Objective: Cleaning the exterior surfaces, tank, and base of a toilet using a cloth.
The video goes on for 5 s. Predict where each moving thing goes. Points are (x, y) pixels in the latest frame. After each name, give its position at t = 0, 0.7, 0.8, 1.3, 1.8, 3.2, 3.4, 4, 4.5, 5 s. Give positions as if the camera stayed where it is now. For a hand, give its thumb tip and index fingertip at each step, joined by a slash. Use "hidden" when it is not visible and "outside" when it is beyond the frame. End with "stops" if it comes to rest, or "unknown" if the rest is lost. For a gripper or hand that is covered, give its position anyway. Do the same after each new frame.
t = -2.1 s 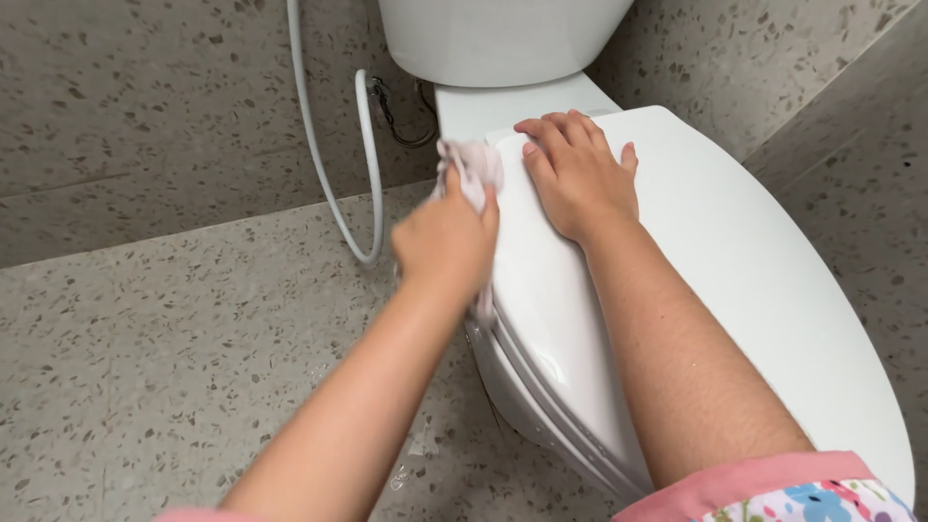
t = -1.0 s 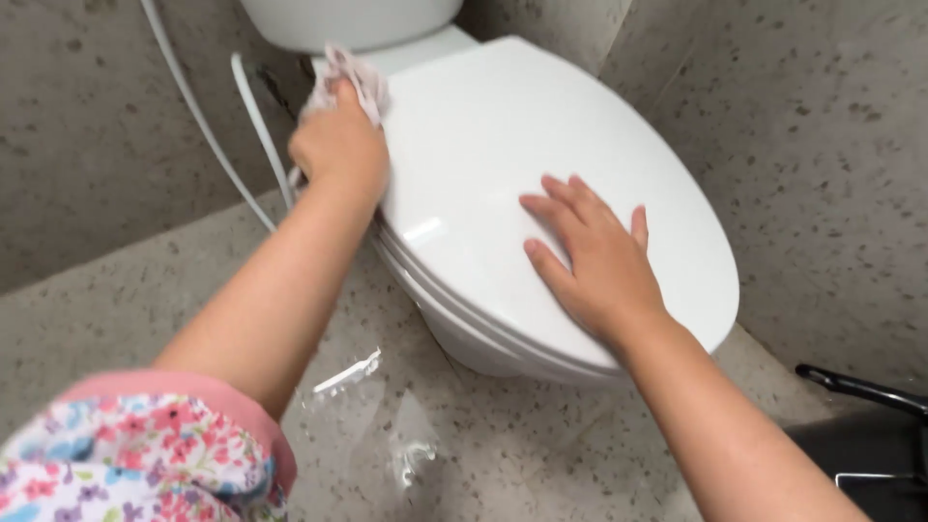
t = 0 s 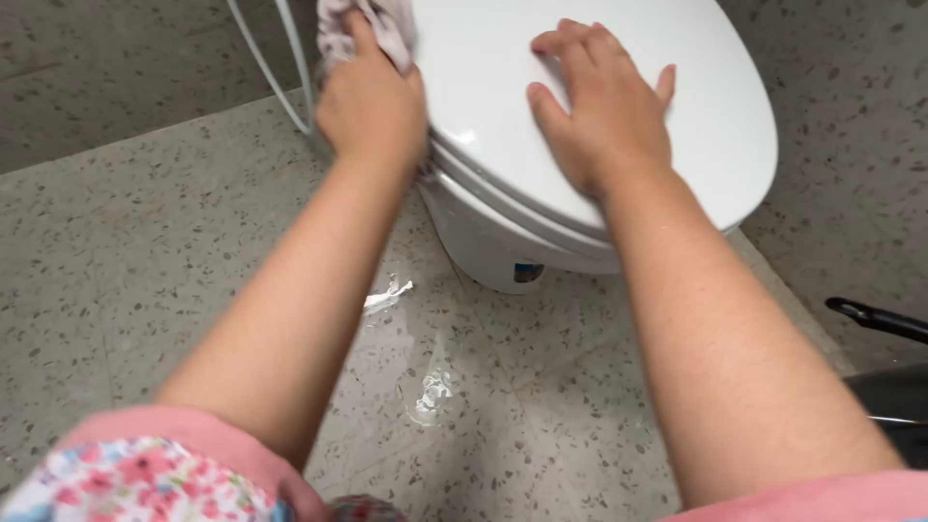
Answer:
pale pink cloth: (365, 36) (419, 179) (408, 184) (373, 241) (506, 271) (547, 255) (579, 270) (567, 265) (527, 258) (434, 202)
left hand: (405, 67)/(346, 9) (440, 186)/(413, 178) (428, 184)/(408, 178) (369, 214)/(368, 209) (512, 251)/(550, 288) (585, 291)/(528, 260) (606, 313)/(554, 257) (581, 300)/(532, 243) (528, 285)/(489, 251) (447, 208)/(411, 187)
right hand: (536, 87)/(535, 49) (527, 95)/(532, 55) (527, 95)/(535, 55) (531, 103)/(537, 61) (530, 102)/(535, 56) (533, 107)/(540, 62) (535, 102)/(541, 60) (538, 106)/(544, 64) stops

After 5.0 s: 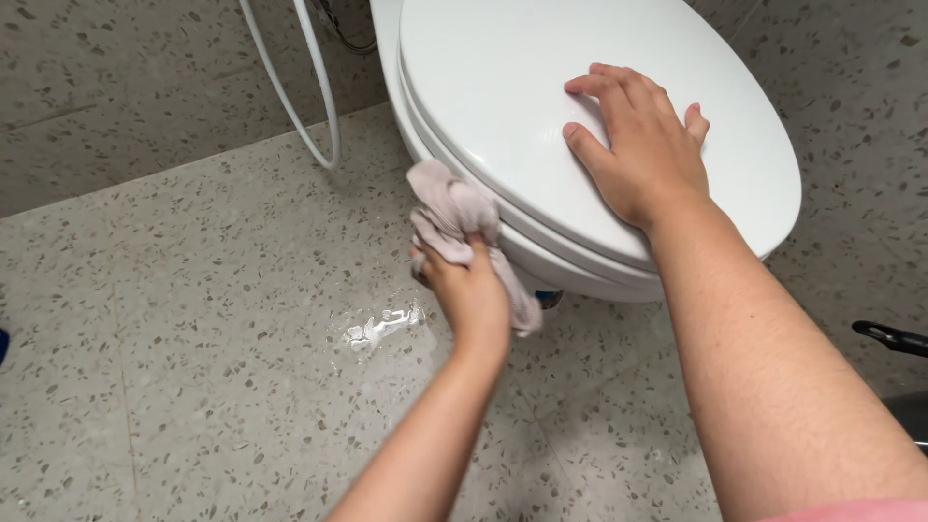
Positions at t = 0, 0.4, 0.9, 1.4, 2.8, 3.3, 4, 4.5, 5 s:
pale pink cloth: (464, 229) (536, 265) (594, 302) (505, 260) (685, 194) (710, 240) (765, 252) (738, 364) (676, 384)
left hand: (479, 235)/(440, 217) (550, 284)/(509, 251) (595, 331)/(542, 290) (517, 278)/(473, 253) (686, 21)/(677, 56) (550, 146)/(503, 116) (507, 156)/(478, 129) (496, 162)/(466, 136) (504, 158)/(474, 132)
right hand: (573, 132)/(574, 92) (568, 135)/(570, 94) (566, 135)/(568, 95) (566, 137)/(567, 95) (667, 235)/(729, 144) (701, 283)/(742, 260) (841, 316)/(823, 286) (779, 372)/(734, 333) (710, 386)/(664, 341)

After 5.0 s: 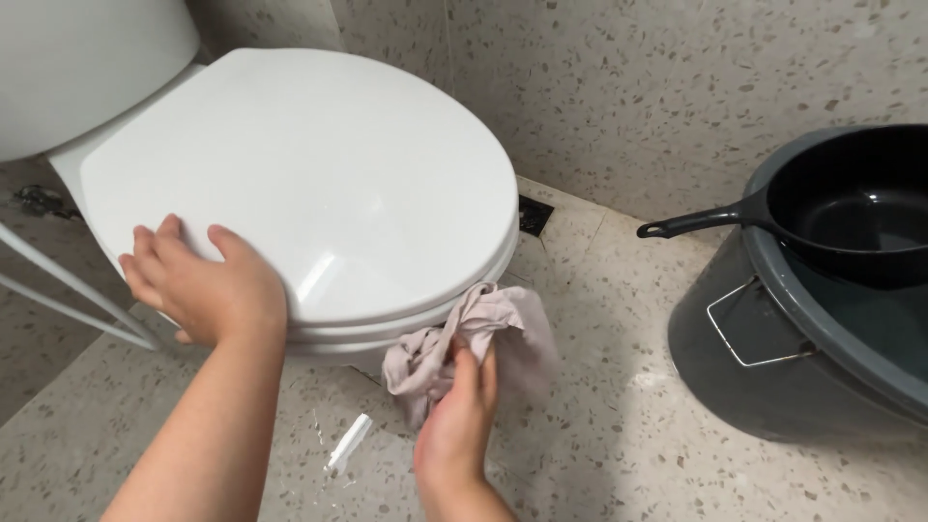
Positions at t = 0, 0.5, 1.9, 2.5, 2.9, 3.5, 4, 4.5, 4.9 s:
pale pink cloth: (467, 341) (507, 288) (494, 322) (494, 319) (556, 291) (528, 303) (497, 333) (554, 193) (526, 213)
left hand: (215, 236)/(181, 227) (216, 234)/(179, 226) (208, 246)/(172, 236) (214, 250)/(179, 242) (212, 251)/(179, 243) (211, 258)/(178, 250) (216, 260)/(183, 252) (219, 271)/(188, 260) (214, 270)/(181, 261)
right hand: (482, 329)/(451, 308) (527, 275)/(487, 258) (541, 290)/(507, 282) (537, 293)/(502, 282) (552, 278)/(515, 256) (523, 294)/(513, 267) (538, 286)/(495, 284) (508, 195)/(512, 191) (510, 212)/(510, 214)

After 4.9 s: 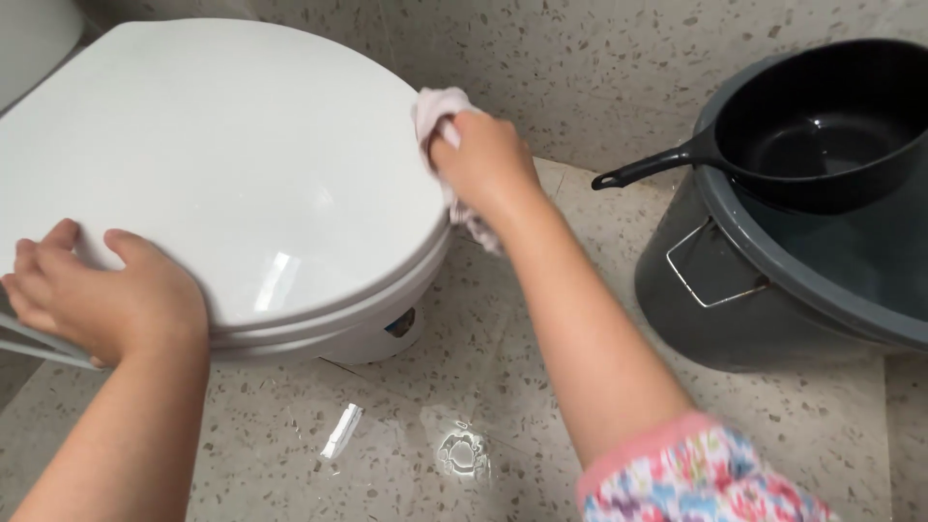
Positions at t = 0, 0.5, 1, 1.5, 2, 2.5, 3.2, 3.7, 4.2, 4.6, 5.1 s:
pale pink cloth: (452, 145) (392, 93) (445, 157) (271, 142) (368, 101) (295, 125) (455, 150) (428, 273) (442, 279) (425, 286) (391, 172)
left hand: (110, 245)/(69, 239) (109, 243)/(77, 241) (104, 236)/(65, 230) (115, 226)/(77, 218) (111, 224)/(75, 218) (121, 226)/(82, 220) (120, 240)/(80, 234) (106, 240)/(63, 235) (104, 231)/(70, 230) (103, 235)/(69, 227) (113, 235)/(78, 227)
right hand: (434, 144)/(437, 148) (375, 100)/(402, 101) (396, 213)/(429, 208) (201, 214)/(215, 201) (302, 129)/(318, 128) (196, 177)/(221, 161) (404, 98)/(410, 128) (404, 258)/(438, 229) (459, 207)/(430, 204) (461, 215)/(430, 206) (312, 235)/(320, 187)

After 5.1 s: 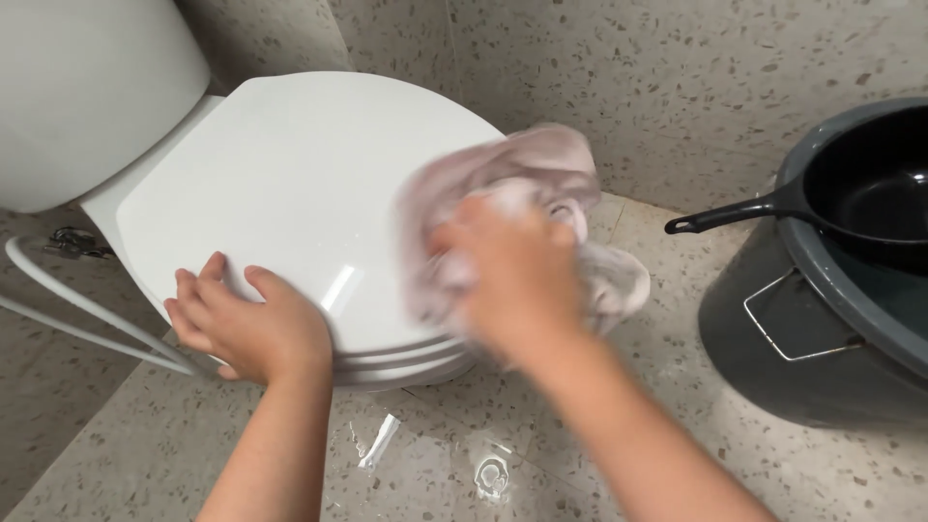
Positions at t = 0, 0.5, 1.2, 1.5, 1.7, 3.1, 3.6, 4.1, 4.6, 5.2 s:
pale pink cloth: (510, 229) (444, 256) (488, 212) (497, 217) (501, 225) (401, 247) (377, 214) (421, 233) (396, 247) (378, 230)
left hand: (253, 276)/(224, 267) (255, 280)/(229, 269) (244, 278)/(226, 266) (255, 274)/(205, 254) (250, 273)/(164, 277) (255, 261)/(159, 262) stops
right hand: (437, 285)/(444, 241) (389, 325)/(381, 271) (448, 240)/(453, 213) (466, 309)/(450, 216) (467, 318)/(455, 214) (348, 348)/(323, 257) (295, 324)/(301, 221) (417, 332)/(359, 219) (341, 338)/(319, 245) (308, 345)/(298, 234)

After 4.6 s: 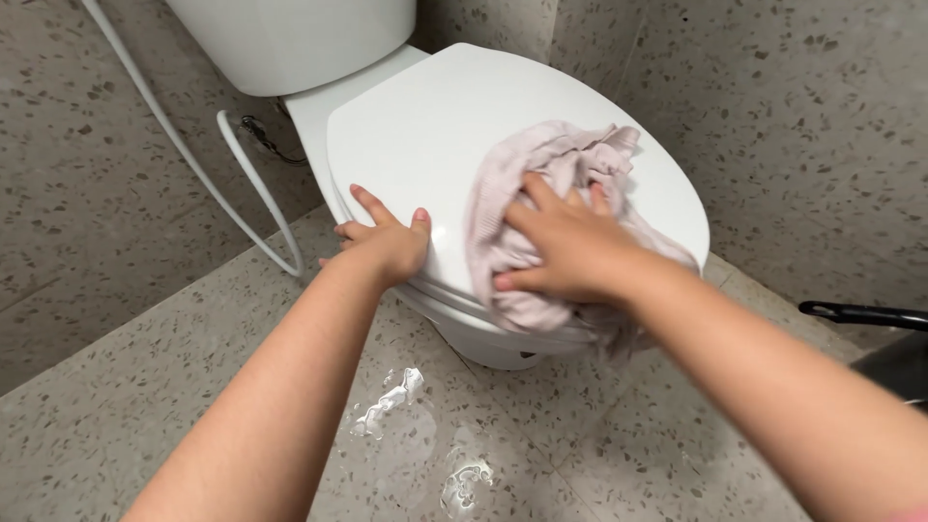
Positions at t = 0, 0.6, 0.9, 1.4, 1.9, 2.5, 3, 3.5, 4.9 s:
pale pink cloth: (566, 229) (556, 210) (597, 228) (532, 202) (532, 196) (579, 220) (647, 247) (620, 203) (606, 186)
left hand: (422, 211)/(351, 186) (423, 212)/(345, 187) (423, 209)/(352, 189) (414, 188)/(350, 187) (405, 185)/(342, 180) (410, 199)/(340, 182) (413, 203)/(340, 179) (413, 196)/(339, 172) (417, 206)/(347, 178)
right hand: (496, 289)/(494, 209) (469, 285)/(482, 194) (544, 313)/(537, 203) (437, 264)/(465, 183) (426, 262)/(462, 169) (491, 286)/(517, 178) (607, 234)/(650, 164) (488, 200)/(478, 160) (470, 199)/(441, 186)

